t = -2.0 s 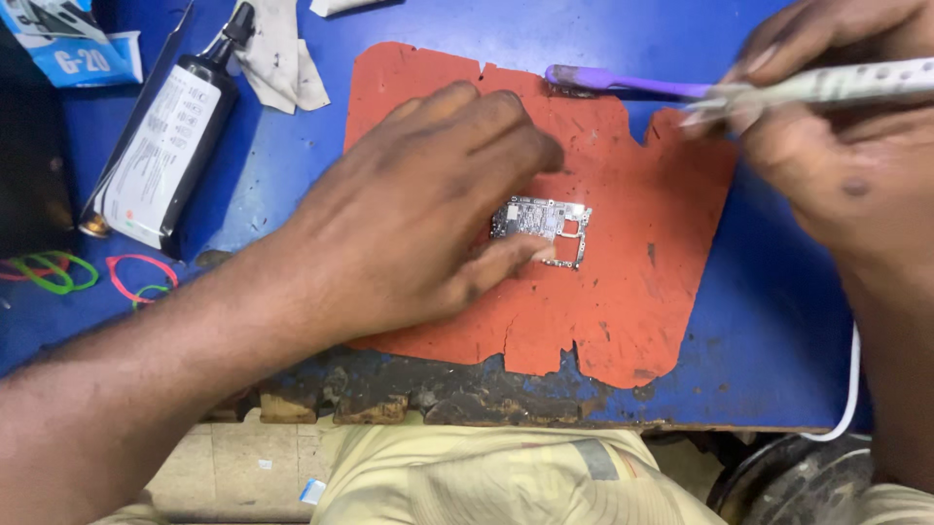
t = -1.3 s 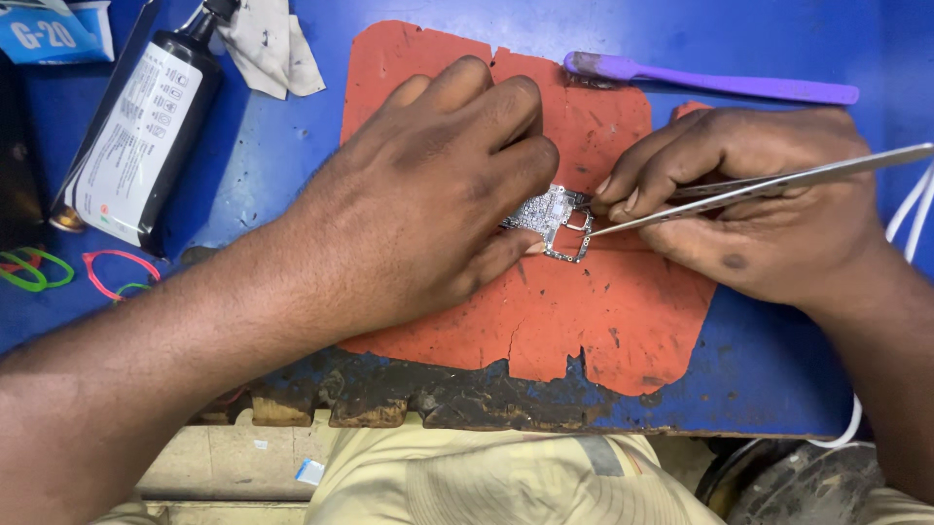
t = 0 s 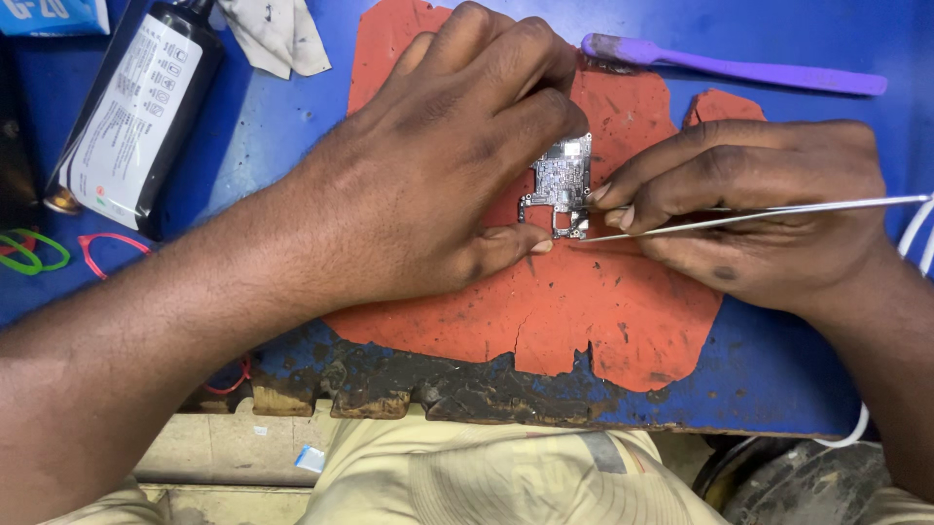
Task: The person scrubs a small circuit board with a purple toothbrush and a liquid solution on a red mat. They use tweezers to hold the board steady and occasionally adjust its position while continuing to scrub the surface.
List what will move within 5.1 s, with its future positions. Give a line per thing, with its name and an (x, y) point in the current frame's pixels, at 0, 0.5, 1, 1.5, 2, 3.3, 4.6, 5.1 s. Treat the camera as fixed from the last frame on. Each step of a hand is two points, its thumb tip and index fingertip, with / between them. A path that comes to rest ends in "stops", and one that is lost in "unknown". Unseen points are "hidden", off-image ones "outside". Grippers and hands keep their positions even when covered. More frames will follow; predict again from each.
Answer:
small circuit board: (560, 181) (559, 181) (559, 181) (559, 182) (557, 180) (526, 220) (535, 240) (538, 243)
metal tweezers: (759, 216) (755, 214) (755, 212) (758, 211) (802, 165) (713, 176) stops
purple toothbrush: (734, 70) (734, 70) (734, 70) (734, 70) (734, 70) (750, 44) (684, 189) (615, 220)
left hand: (530, 253)/(564, 138) (528, 252)/(562, 139) (528, 251)/(558, 141) (528, 251)/(561, 138) (536, 260)/(562, 130) (520, 283)/(525, 173) (504, 297)/(533, 199) (508, 294)/(537, 197)
right hand: (619, 229)/(645, 211) (630, 228)/(644, 210) (631, 230)/(643, 211) (637, 230)/(649, 212) (749, 172)/(729, 181) (804, 59)/(814, 37) (723, 196)/(709, 173) (691, 255)/(678, 230)

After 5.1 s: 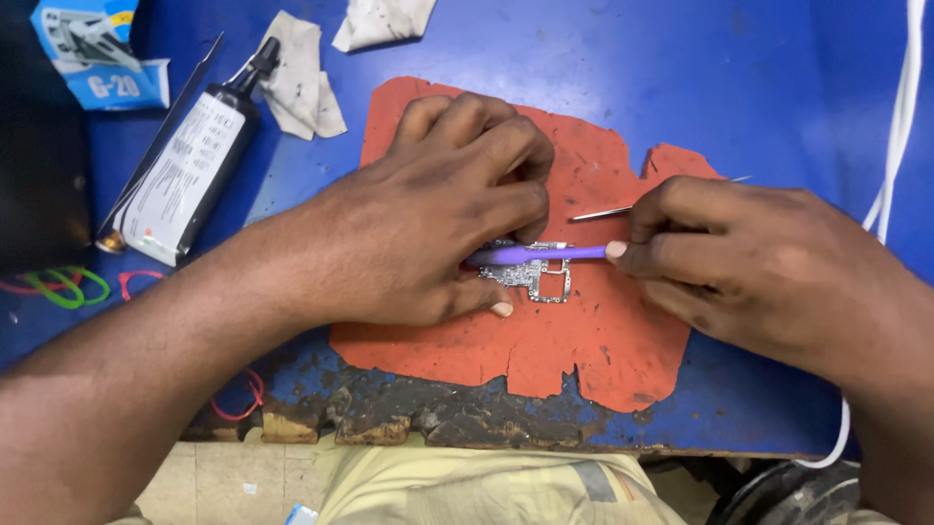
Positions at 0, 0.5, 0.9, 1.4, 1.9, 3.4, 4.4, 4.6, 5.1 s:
purple toothbrush: (591, 252) (640, 239) (624, 243) (616, 253) (615, 257) (620, 252) stops
left hand: (500, 317)/(521, 231) (502, 322)/(524, 232) (505, 322)/(525, 230) (501, 323)/(519, 233) (500, 323)/(519, 234) (497, 324)/(541, 218) (500, 327)/(546, 224) stops
right hand: (659, 281)/(645, 259) (679, 267)/(659, 246) (669, 271)/(661, 252) (676, 278)/(655, 258) (669, 287)/(657, 269) (672, 272)/(655, 255) (663, 276)/(654, 260) (669, 269)/(663, 260) (672, 279)/(660, 261)

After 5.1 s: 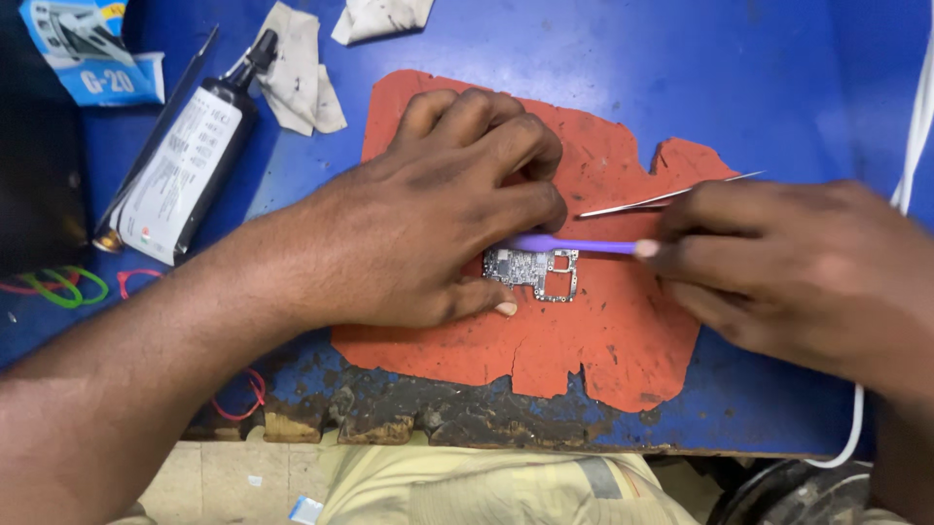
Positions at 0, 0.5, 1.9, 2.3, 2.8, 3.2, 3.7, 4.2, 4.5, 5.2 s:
purple toothbrush: (623, 248) (645, 263) (630, 271) (605, 258) (636, 256) (647, 254) (602, 255) (629, 258) (611, 260) (620, 260)
left hand: (501, 323)/(550, 226) (501, 326)/(549, 229) (457, 258)/(528, 242) (459, 253)/(528, 241) (471, 241)/(530, 240) (475, 242)/(530, 240) (472, 242)/(530, 238) (475, 238)/(531, 236) (475, 241)/(531, 237) (485, 238)/(532, 237)
right hand: (681, 280)/(669, 261) (687, 282)/(673, 269) (674, 292)/(658, 274) (664, 280)/(657, 267) (678, 276)/(665, 259) (681, 268)/(668, 252) (668, 285)/(654, 266) (678, 284)/(664, 265) (671, 297)/(657, 272) (678, 290)/(661, 270)

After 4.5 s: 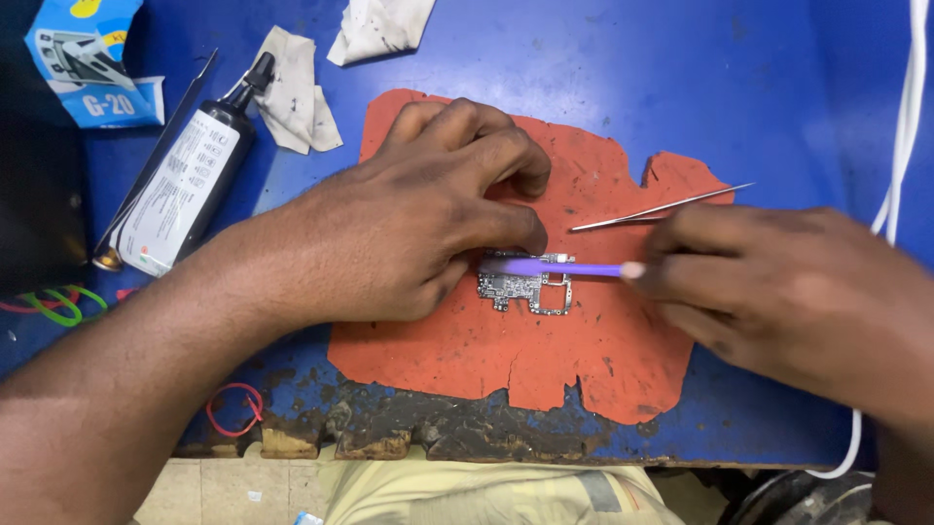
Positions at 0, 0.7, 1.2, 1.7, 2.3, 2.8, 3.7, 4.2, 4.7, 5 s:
purple toothbrush: (606, 270) (615, 270) (622, 267) (600, 263) (615, 264) (608, 268) (610, 266) (607, 275) (636, 272) (638, 273)

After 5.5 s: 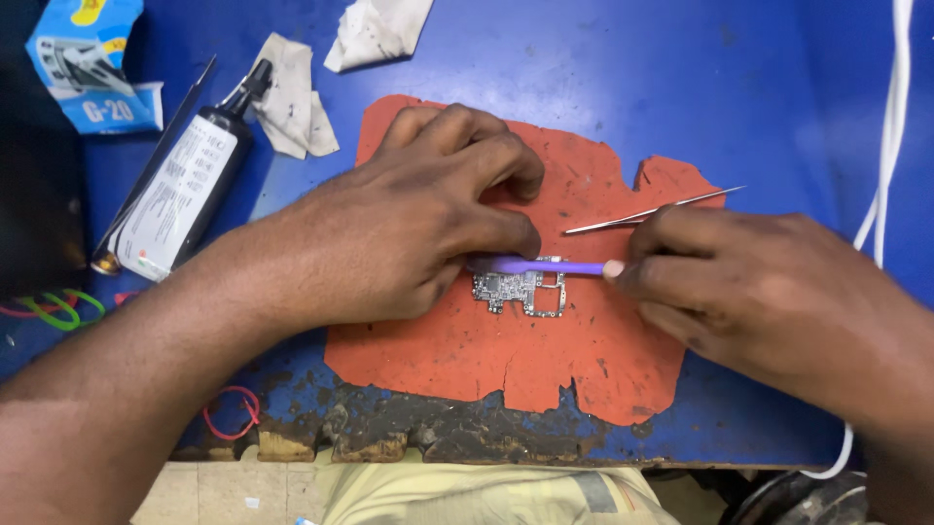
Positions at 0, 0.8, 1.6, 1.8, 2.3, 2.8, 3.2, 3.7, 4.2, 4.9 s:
purple toothbrush: (591, 268) (618, 270) (624, 276) (604, 278) (619, 281) (602, 284) (630, 288) (581, 272) (628, 270) (627, 268)
right hand: (657, 306)/(649, 285) (669, 300)/(661, 283) (674, 308)/(657, 286) (670, 314)/(649, 290) (672, 310)/(655, 290) (667, 323)/(646, 296) (677, 313)/(655, 289) (646, 305)/(642, 285) (672, 297)/(657, 274) (670, 298)/(652, 274)

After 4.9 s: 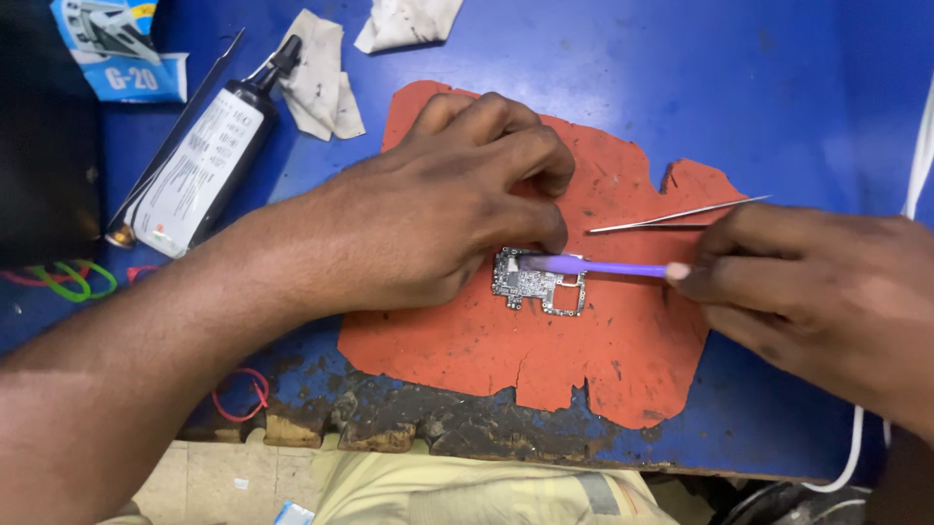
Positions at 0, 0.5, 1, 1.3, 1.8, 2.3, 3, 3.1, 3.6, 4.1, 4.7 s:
purple toothbrush: (647, 270) (611, 271) (638, 270) (646, 272) (627, 273) (630, 281) (612, 288) (606, 290) (639, 286) (620, 278) (603, 266)
left hand: (497, 249)/(543, 248) (500, 245)/(547, 244) (501, 236)/(549, 222) (504, 237)/(545, 224) (495, 247)/(542, 246) stops
right hand: (689, 302)/(673, 278) (680, 309)/(659, 284) (689, 302)/(672, 281) (690, 301)/(672, 278) (683, 299)/(671, 280) (684, 315)/(669, 295) (677, 322)/(666, 301) (682, 326)/(664, 304) (689, 318)/(674, 296) (682, 313)/(670, 290) (668, 299)/(663, 281)

